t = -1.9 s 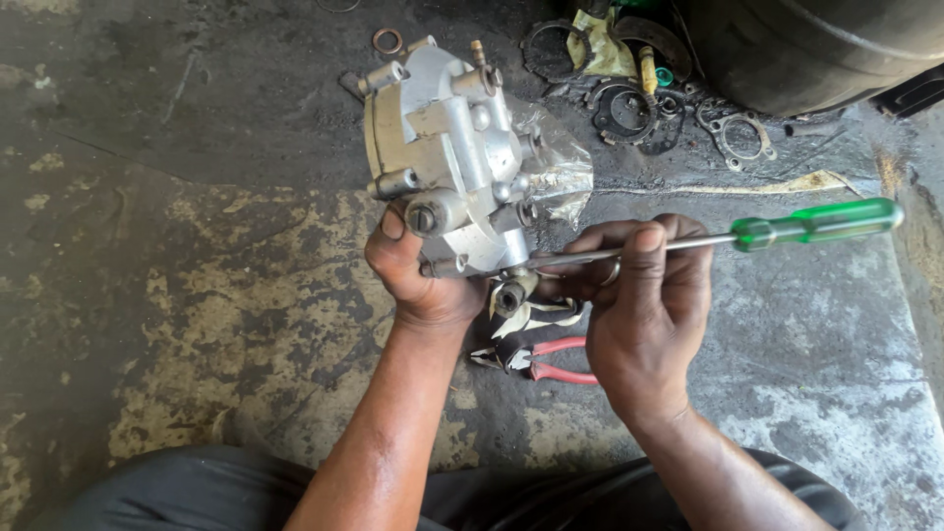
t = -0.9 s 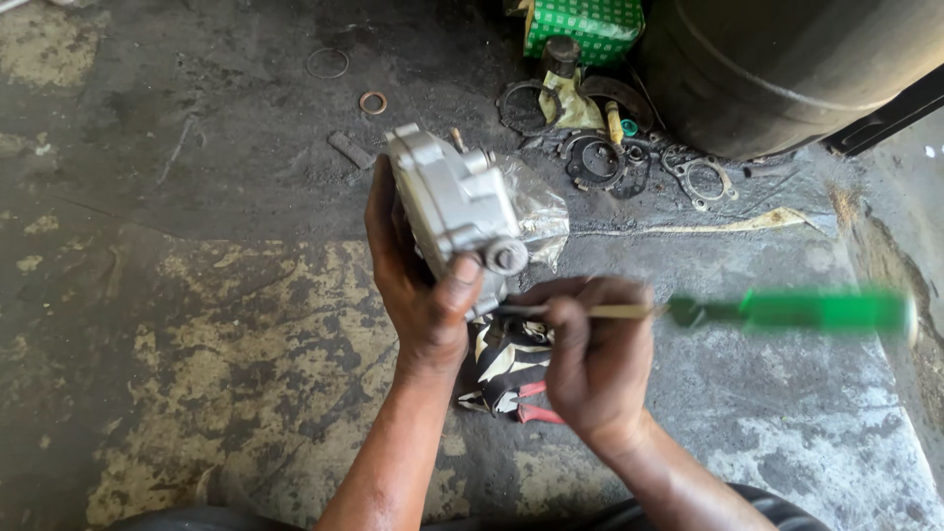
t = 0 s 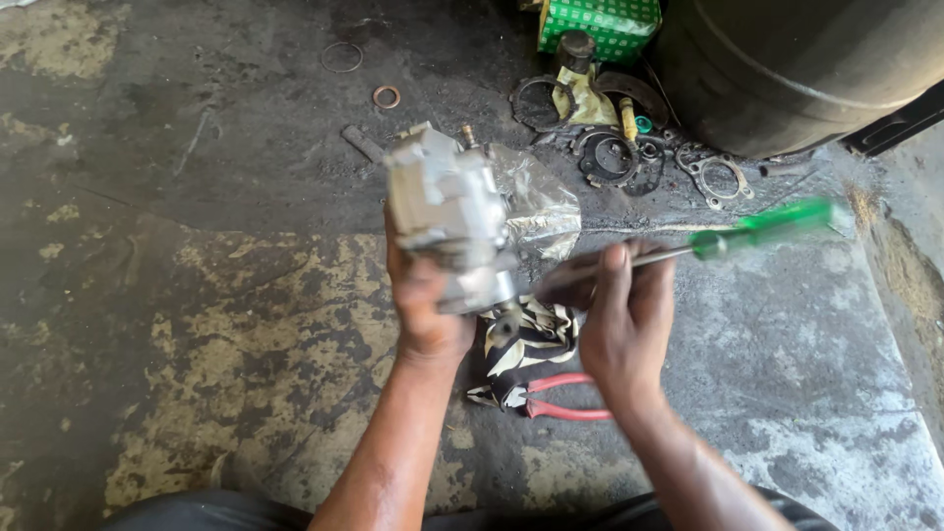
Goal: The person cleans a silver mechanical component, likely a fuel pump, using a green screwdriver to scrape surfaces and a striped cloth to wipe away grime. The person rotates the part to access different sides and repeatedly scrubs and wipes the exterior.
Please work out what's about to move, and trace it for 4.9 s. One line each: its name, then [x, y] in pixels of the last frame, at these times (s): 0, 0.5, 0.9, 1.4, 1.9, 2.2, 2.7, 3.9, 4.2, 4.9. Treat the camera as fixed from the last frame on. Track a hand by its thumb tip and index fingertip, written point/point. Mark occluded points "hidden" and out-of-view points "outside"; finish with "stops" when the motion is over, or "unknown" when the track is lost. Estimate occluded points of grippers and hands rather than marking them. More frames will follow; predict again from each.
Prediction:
silver metal pump housing: [447, 221] [422, 223] [438, 222] [471, 241] [491, 251] [491, 250] [480, 248] stops
green-handled screwdriver: [690, 249] [683, 252] [665, 255] [759, 327] [771, 284] [766, 318] [781, 310] [753, 293] [750, 292] [749, 285]
left hand: [423, 261]/[417, 170] [343, 266]/[418, 185] [326, 262]/[399, 183] [367, 256]/[465, 187] [406, 255]/[515, 220] [396, 257]/[503, 220] [384, 256]/[482, 198] [379, 262]/[476, 210] stops
right hand: [618, 251]/[614, 255] [612, 253]/[609, 257] [607, 268]/[590, 265] [613, 312]/[639, 303] [635, 285]/[653, 278] [617, 300]/[650, 294] [636, 288]/[668, 288] [620, 280]/[641, 281] stops

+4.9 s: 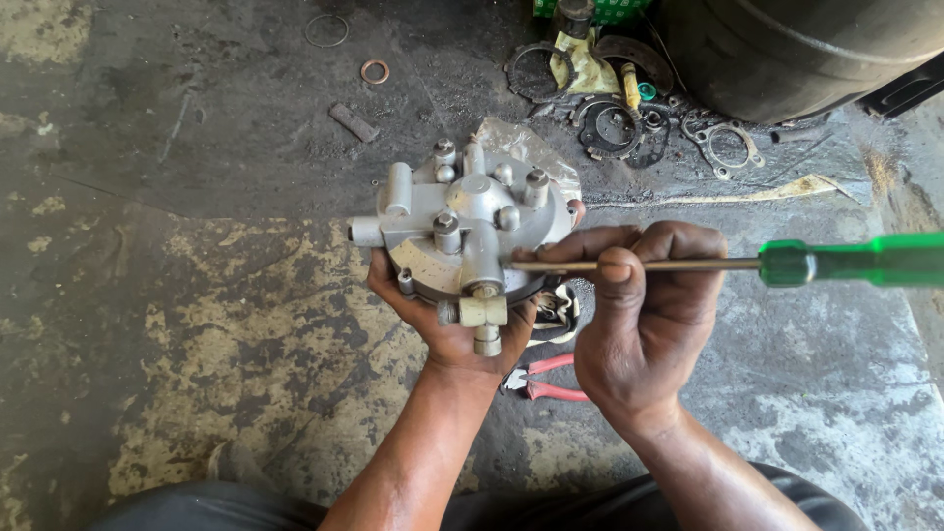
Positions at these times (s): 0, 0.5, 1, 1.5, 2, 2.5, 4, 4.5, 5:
silver metal pump housing: [472, 232] [464, 225] [462, 225] [462, 227] [455, 216] [388, 190] [398, 204] [382, 200] [415, 202]
green-handled screwdriver: [755, 264] [744, 246] [732, 243] [735, 241] [711, 215] [477, 439] stops
black and cream striped cloth: [555, 316] [555, 316] [555, 316] [555, 316] [555, 316] [555, 316] [482, 335] [473, 345] [485, 364]
left hand: [368, 254]/[464, 195] [362, 248]/[466, 191] [358, 246]/[462, 179] [355, 250]/[459, 179] [343, 228]/[432, 165] [272, 215]/[381, 127] [286, 237]/[387, 137] [284, 234]/[372, 140] [324, 228]/[393, 183]
right hand: [613, 263]/[635, 265] [615, 262]/[629, 262] [605, 264]/[622, 265] [603, 253]/[626, 262] [589, 268]/[602, 254] [522, 372]/[530, 338] [475, 339]/[474, 284] [503, 310]/[499, 296] [506, 289]/[504, 289]

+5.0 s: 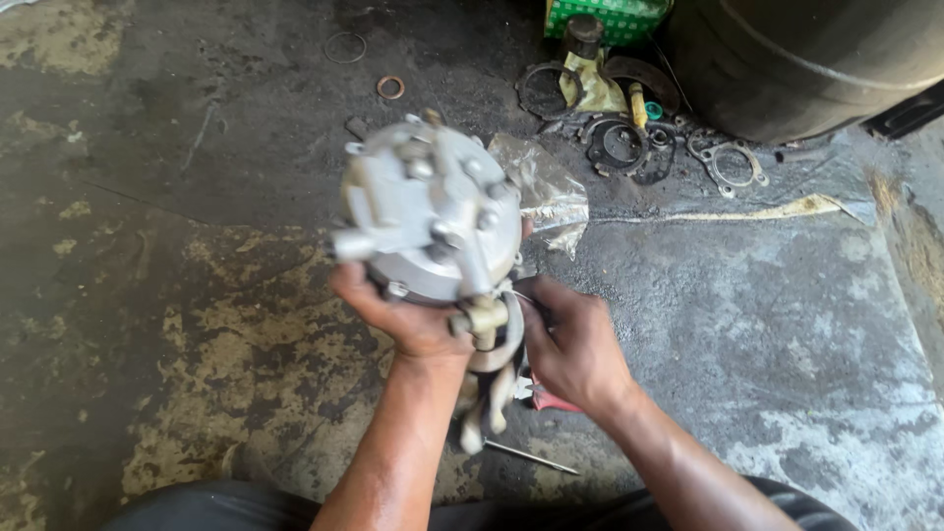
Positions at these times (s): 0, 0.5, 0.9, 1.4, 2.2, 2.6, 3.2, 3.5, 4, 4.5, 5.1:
silver metal pump housing: [429, 211] [450, 205] [453, 209] [517, 230] [501, 231] [455, 209] [482, 210] [471, 206] [438, 197] [451, 217] [461, 219]
black and cream striped cloth: [496, 369] [528, 306] [601, 328] [531, 372] [520, 385] [548, 334] [541, 349] [550, 343] [588, 292] [553, 352] [528, 371]
left hand: [342, 234]/[408, 192] [425, 252]/[442, 195] [435, 256]/[454, 185] [466, 281]/[477, 200] [413, 269]/[456, 248] [373, 254]/[436, 214] [460, 272]/[434, 157] [449, 274]/[418, 155] [427, 266]/[398, 156] [376, 267]/[404, 209] [370, 263]/[412, 207]
right hand: [515, 296]/[514, 297] [511, 354]/[508, 333] [649, 248]/[615, 243] [540, 366]/[523, 323] [538, 358]/[511, 322] [526, 400]/[558, 286] [514, 359]/[510, 326] [540, 342]/[540, 334] [571, 307]/[567, 290] [554, 312]/[538, 307] [545, 299]/[532, 300]

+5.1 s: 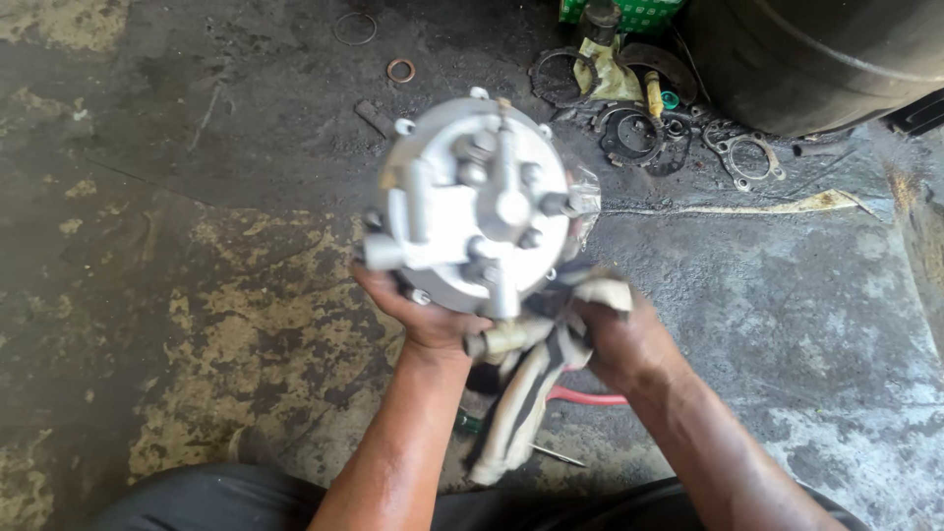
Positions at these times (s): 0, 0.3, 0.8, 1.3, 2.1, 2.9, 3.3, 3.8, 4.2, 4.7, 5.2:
silver metal pump housing: [472, 207] [484, 200] [401, 183] [396, 179] [468, 211] [471, 207] [473, 206] [476, 207] [477, 205] [473, 205] [465, 198]
green-handled screwdriver: [481, 428] [481, 428] [489, 441] [449, 408] [686, 260] [707, 283] [711, 288] [719, 298] [715, 293] [703, 282] [733, 276]
black and cream striped cloth: [538, 361] [594, 243] [523, 219] [532, 207] [595, 231] [607, 229] [612, 230] [619, 235] [619, 232] [615, 234] [579, 226]
left hand: [380, 249]/[422, 194] [379, 235]/[438, 184] [291, 235]/[357, 158] [278, 237]/[343, 156] [358, 241]/[427, 180] [354, 249]/[426, 184] [354, 251]/[425, 180] [356, 254]/[427, 185] [356, 249]/[429, 182] [353, 250]/[427, 181] [356, 232]/[433, 173]
right hand: [556, 289]/[542, 290] [572, 261]/[572, 254] [486, 452]/[489, 423] [441, 413]/[430, 411] [545, 283]/[552, 278] [540, 312]/[557, 299] [540, 314]/[558, 307] [540, 318]/[557, 315] [541, 317]/[562, 312] [541, 314]/[561, 312] [560, 300]/[585, 301]

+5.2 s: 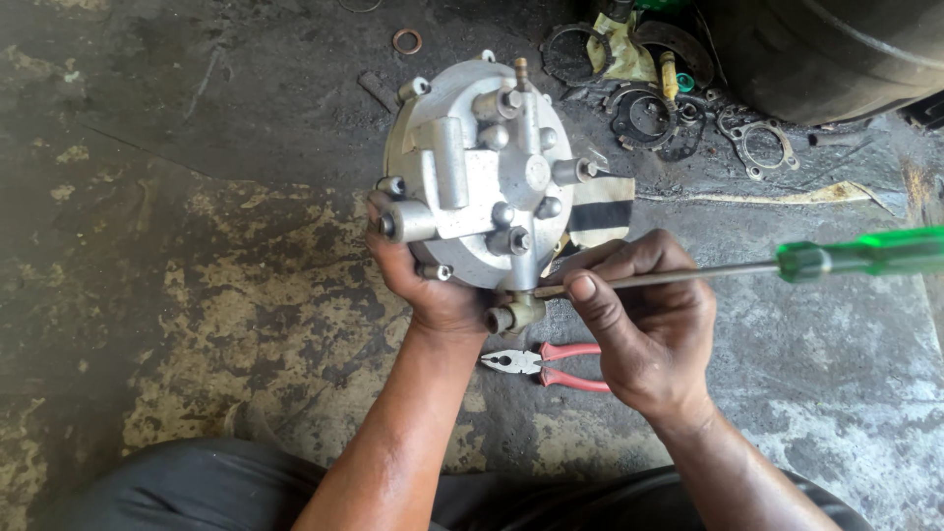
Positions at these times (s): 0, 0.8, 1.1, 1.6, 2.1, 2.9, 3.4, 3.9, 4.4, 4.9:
silver metal pump housing: [478, 177] [484, 173] [488, 170] [495, 161] [468, 170] [517, 202] [541, 222] [520, 205] [519, 211] [506, 210]
green-handled screwdriver: [774, 267] [784, 287] [788, 287] [782, 300] [785, 251] [825, 307] [854, 333] [815, 278] [765, 428] [773, 379]
black and cream striped cloth: [597, 211] [587, 212] [587, 209] [566, 192] [565, 202] [627, 221] [641, 237] [643, 231] [657, 253] [633, 235]
left hand: [364, 209]/[445, 150] [404, 196]/[474, 144] [410, 192]/[467, 143] [466, 197]/[456, 91] [426, 191]/[466, 118] [416, 217]/[486, 172] [435, 237]/[511, 197] [413, 239]/[475, 212] [393, 225]/[474, 177] [406, 229]/[497, 180]
right hand: [575, 286]/[600, 289] [573, 288]/[601, 289] [580, 286]/[609, 284] [575, 279]/[600, 276] [589, 261]/[602, 255] [608, 278]/[613, 275] [624, 287]/[627, 290] [601, 285]/[607, 288] [572, 300]/[587, 304] [579, 302]/[593, 301]

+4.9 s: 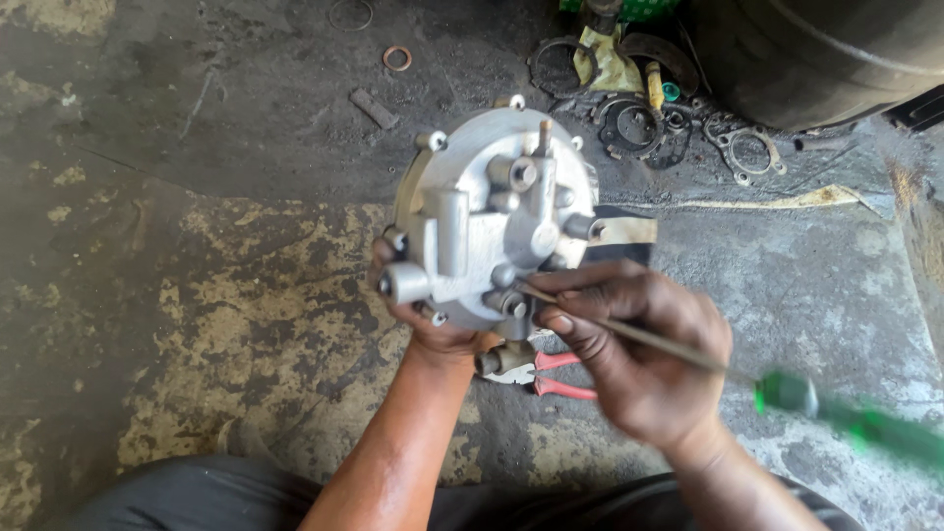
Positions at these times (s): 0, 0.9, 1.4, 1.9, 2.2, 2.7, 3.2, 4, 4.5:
silver metal pump housing: [494, 221] [505, 186] [495, 193] [508, 187] [507, 187] [519, 202] [523, 207] [529, 216] [541, 224]
green-handled screwdriver: [754, 383] [704, 410] [740, 373] [721, 374] [740, 362] [794, 308] [813, 297] [875, 270] [779, 276]
black and cream striped cloth: [619, 243] [508, 314] [510, 315] [508, 311] [508, 313] [514, 321] [513, 324] [500, 327] [502, 327]
left hand: [397, 242]/[485, 192] [501, 241]/[442, 119] [502, 230]/[433, 120] [518, 243]/[445, 120] [512, 245]/[449, 121] [488, 225]/[492, 130] [479, 217]/[507, 142] [493, 225]/[520, 142] [501, 225]/[528, 146]
right hand: [565, 311]/[579, 310] [560, 277]/[578, 280] [575, 267]/[584, 266] [572, 259]/[586, 262] [578, 262]/[591, 265] [610, 263]/[613, 262] [602, 270]/[607, 266] [626, 263]/[627, 266] [603, 281]/[604, 280]

